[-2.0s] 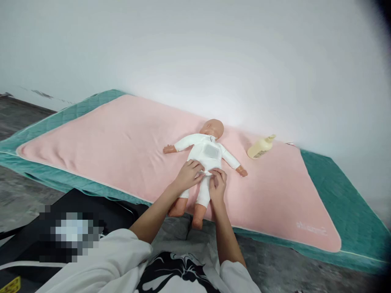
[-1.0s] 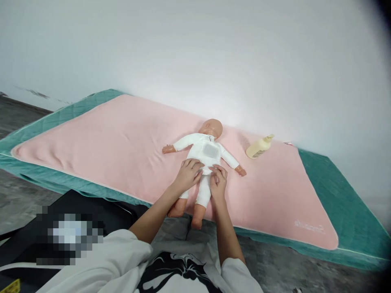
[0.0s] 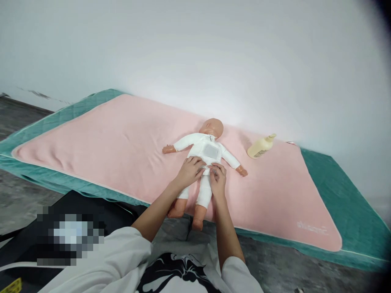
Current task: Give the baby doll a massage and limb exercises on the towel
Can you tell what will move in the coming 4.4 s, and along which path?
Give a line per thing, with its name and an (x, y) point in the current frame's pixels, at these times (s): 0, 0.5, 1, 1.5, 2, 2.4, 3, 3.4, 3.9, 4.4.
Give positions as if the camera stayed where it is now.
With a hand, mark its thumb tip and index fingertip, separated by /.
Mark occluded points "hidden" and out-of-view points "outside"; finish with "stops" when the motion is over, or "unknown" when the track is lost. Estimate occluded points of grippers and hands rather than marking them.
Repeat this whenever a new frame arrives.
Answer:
left hand: (204, 169)/(206, 165) (204, 167)/(209, 162) (205, 167)/(209, 163) (204, 166)/(210, 159) (205, 164)/(210, 157) (205, 164)/(210, 157) (209, 159)/(213, 151) (208, 159)/(211, 153) (209, 156)/(214, 150) (210, 154)/(215, 149)
right hand: (212, 170)/(208, 167) (214, 168)/(209, 161) (213, 168)/(208, 162) (215, 166)/(211, 158) (212, 164)/(209, 156) (212, 164)/(209, 157) (212, 159)/(212, 150) (211, 159)/(211, 151) (212, 156)/(213, 147) (212, 155)/(212, 146)

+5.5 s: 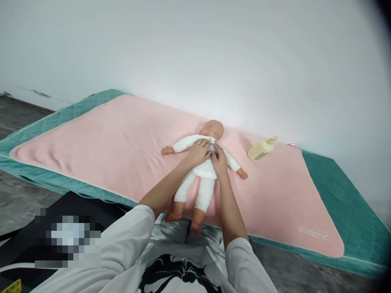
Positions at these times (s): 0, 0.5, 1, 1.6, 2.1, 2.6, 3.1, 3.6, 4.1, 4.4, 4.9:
left hand: (211, 152)/(214, 145) (211, 152)/(213, 145) (208, 153)/(213, 147) (204, 175)/(207, 175) (205, 175)/(205, 175) (203, 172)/(207, 170) (203, 168)/(206, 165) (204, 168)/(206, 165) (206, 167)/(210, 158) (205, 167)/(208, 159) (206, 166)/(209, 155)
right hand: (214, 153)/(212, 144) (213, 152)/(210, 146) (216, 155)/(216, 147) (213, 179)/(208, 173) (211, 180)/(205, 173) (214, 177)/(209, 169) (211, 171)/(206, 165) (211, 172)/(206, 165) (211, 167)/(207, 158) (210, 167)/(207, 159) (211, 164)/(209, 155)

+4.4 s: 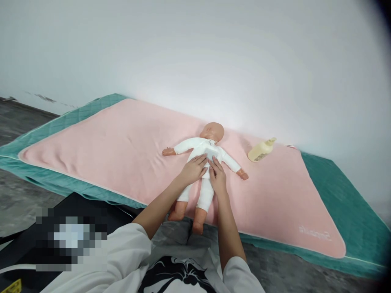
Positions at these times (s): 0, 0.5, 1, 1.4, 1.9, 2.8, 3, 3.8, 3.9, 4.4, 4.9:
left hand: (206, 168)/(209, 159) (207, 166)/(210, 156) (208, 164)/(210, 152) (209, 164)/(210, 154) (209, 162)/(212, 151) (209, 159)/(211, 149) (210, 155)/(212, 148) stops
right hand: (211, 167)/(208, 159) (212, 164)/(210, 156) (212, 162)/(210, 152) (212, 161)/(210, 154) (213, 158)/(212, 150) (212, 155)/(210, 149) (213, 154)/(211, 147) (212, 152)/(209, 148) stops

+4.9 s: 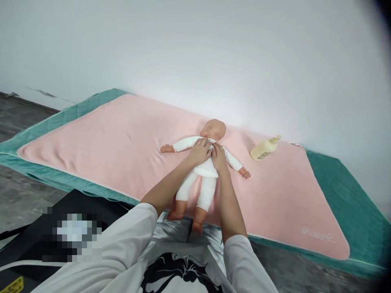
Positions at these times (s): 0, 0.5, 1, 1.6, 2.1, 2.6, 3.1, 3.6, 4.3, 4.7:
left hand: (211, 150)/(213, 143) (210, 152)/(213, 145) (203, 166)/(205, 164) (203, 170)/(203, 170) (203, 167)/(203, 164) (203, 165)/(203, 165) (202, 164)/(203, 164) (203, 162)/(204, 163) (204, 160)/(206, 160) (204, 160)/(208, 159)
right hand: (214, 148)/(210, 143) (215, 150)/(214, 143) (212, 173)/(207, 167) (212, 175)/(205, 173) (213, 174)/(207, 169) (211, 171)/(205, 168) (211, 171)/(206, 167) (211, 169)/(206, 163) (211, 168)/(207, 163) (212, 165)/(207, 160)

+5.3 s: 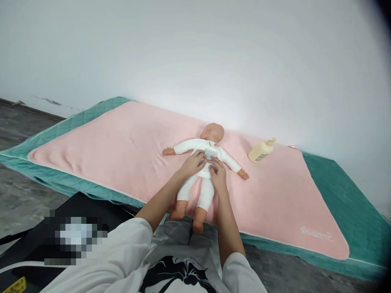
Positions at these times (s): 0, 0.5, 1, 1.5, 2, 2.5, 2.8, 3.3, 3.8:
left hand: (205, 162)/(207, 159) (207, 161)/(211, 153) (208, 160)/(212, 153) (208, 156)/(211, 149) (207, 156)/(211, 151) (208, 153)/(210, 145) (209, 153)/(210, 146) (208, 154)/(210, 147) (208, 155)/(211, 149)
right hand: (212, 166)/(207, 162) (210, 161)/(209, 154) (212, 160)/(210, 152) (211, 155)/(210, 148) stops

